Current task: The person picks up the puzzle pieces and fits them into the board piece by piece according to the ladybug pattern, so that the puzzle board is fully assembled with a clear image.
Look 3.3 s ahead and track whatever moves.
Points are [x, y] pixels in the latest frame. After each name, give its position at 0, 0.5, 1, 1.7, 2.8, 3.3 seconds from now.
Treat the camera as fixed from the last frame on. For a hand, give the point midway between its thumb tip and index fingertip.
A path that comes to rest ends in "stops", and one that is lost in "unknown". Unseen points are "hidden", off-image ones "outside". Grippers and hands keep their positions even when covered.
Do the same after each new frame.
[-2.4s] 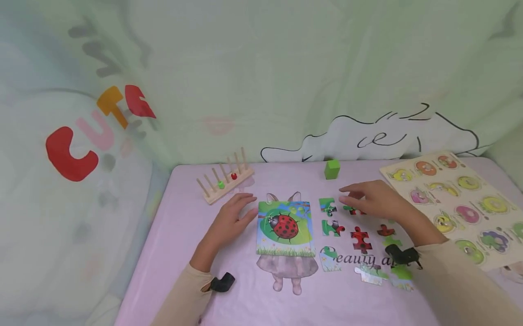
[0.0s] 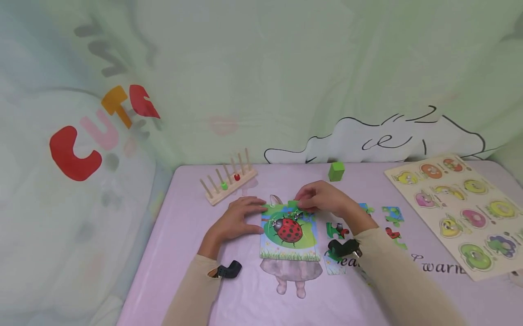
green corner jigsaw piece: [296, 209] [273, 212] stops
right hand: [309, 203] [292, 209] [291, 210] [296, 207] stops

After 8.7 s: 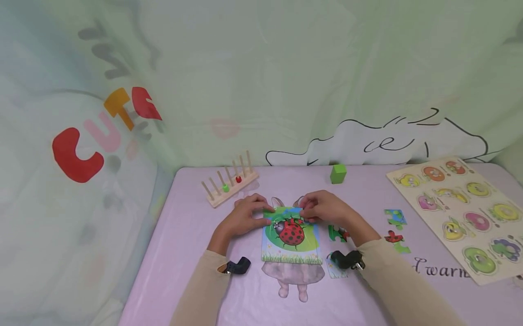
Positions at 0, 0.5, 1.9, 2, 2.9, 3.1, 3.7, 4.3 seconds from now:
left hand: [285, 218] [285, 217] [291, 212] [293, 212] [296, 218] stops

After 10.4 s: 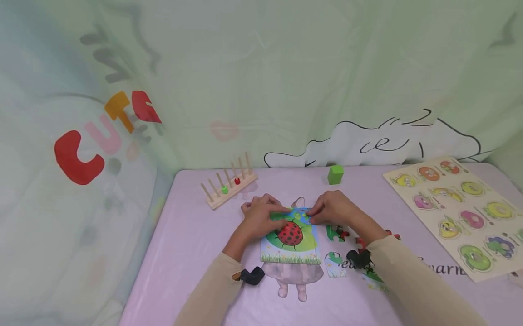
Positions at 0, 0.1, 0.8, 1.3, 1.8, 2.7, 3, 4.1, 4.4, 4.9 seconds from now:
left hand: [301, 216] [307, 216] [313, 219] [313, 219] [313, 219] [287, 222] [284, 222] [286, 228] stops
right hand: [321, 217] [320, 218] [321, 216] [318, 213] [319, 214] [319, 214] [319, 214] [352, 233] [352, 234] [351, 228]

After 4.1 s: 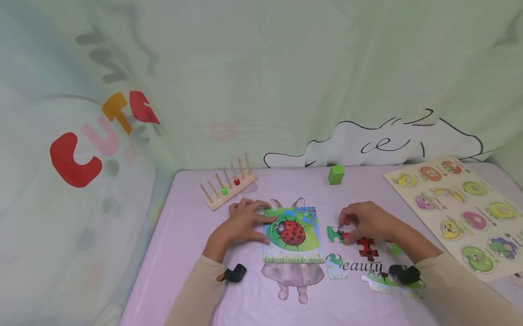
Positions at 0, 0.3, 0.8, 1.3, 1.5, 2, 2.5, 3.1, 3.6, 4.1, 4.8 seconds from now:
green jigsaw piece with ladybug head: [337, 233] [337, 234] [336, 231] [334, 228] [329, 226] [308, 224] [286, 228] [279, 230] stops
right hand: [353, 235] [353, 235] [352, 229] [349, 223] [343, 220] [321, 219] [307, 225] [298, 228] [298, 228] [300, 226] [295, 222]

